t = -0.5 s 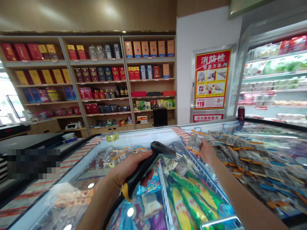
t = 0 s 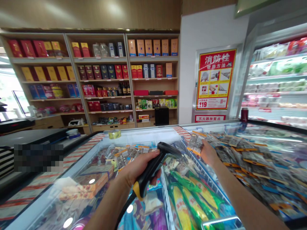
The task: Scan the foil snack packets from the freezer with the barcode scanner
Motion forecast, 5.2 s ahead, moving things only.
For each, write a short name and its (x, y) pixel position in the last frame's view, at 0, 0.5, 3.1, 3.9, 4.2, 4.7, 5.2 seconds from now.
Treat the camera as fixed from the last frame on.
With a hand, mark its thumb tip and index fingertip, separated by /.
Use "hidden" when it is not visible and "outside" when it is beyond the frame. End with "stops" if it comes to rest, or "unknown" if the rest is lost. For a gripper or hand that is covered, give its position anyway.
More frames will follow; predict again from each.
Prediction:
black and yellow barcode scanner: (153, 166) (162, 170) (119, 166) (134, 173) (136, 176) (137, 177) (149, 177)
left hand: (159, 151)/(164, 165) (164, 152)/(172, 169) (122, 152)/(126, 162) (139, 159)/(142, 174) (141, 161)/(143, 178) (141, 161)/(144, 180) (151, 159)/(155, 181)

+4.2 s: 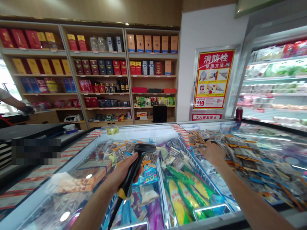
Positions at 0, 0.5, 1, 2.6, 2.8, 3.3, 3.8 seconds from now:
black and yellow barcode scanner: (134, 167) (135, 168) (146, 168) (160, 176) (157, 175) (157, 175) (154, 173)
left hand: (139, 154)/(141, 169) (139, 154)/(142, 172) (149, 152)/(153, 172) (165, 160)/(166, 177) (163, 159)/(165, 177) (162, 158)/(164, 177) (160, 156)/(162, 175)
right hand: (199, 148)/(207, 146) (193, 148)/(190, 144) (191, 144)/(192, 143) (197, 139)/(197, 138) stops

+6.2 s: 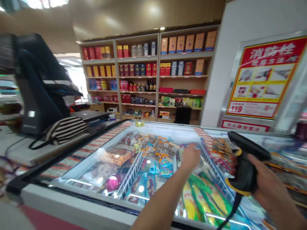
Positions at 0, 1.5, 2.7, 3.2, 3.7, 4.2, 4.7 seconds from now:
black and yellow barcode scanner: (246, 163) (239, 163) (210, 159) (215, 169) (219, 167) (257, 177) (293, 182)
blue-edged foil snack packet: hidden (189, 141) (190, 136) (192, 136) (191, 136) (176, 130) hidden
left hand: (203, 153)/(200, 149) (191, 141)/(190, 142) (188, 143)/(190, 133) (188, 143)/(192, 133) (189, 144)/(192, 133) (178, 133)/(178, 129) (188, 136)/(185, 131)
right hand: (241, 157)/(236, 154) (233, 157)/(228, 166) (208, 148)/(206, 154) (212, 153)/(208, 156) (215, 150)/(210, 156) (255, 161)/(251, 164) (291, 168)/(286, 173)

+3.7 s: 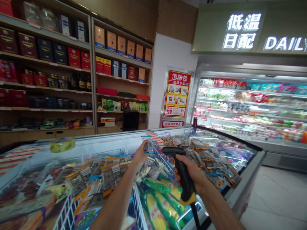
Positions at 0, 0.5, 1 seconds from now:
black and yellow barcode scanner: (182, 171) (199, 164) (210, 158)
blue-edged foil snack packet: (148, 145) (132, 143) hidden
left hand: (148, 155)/(148, 141) (134, 146)/(133, 141) (145, 147)/(141, 141)
right hand: (176, 155)/(174, 163) (196, 153)/(194, 156) (208, 150)/(207, 154)

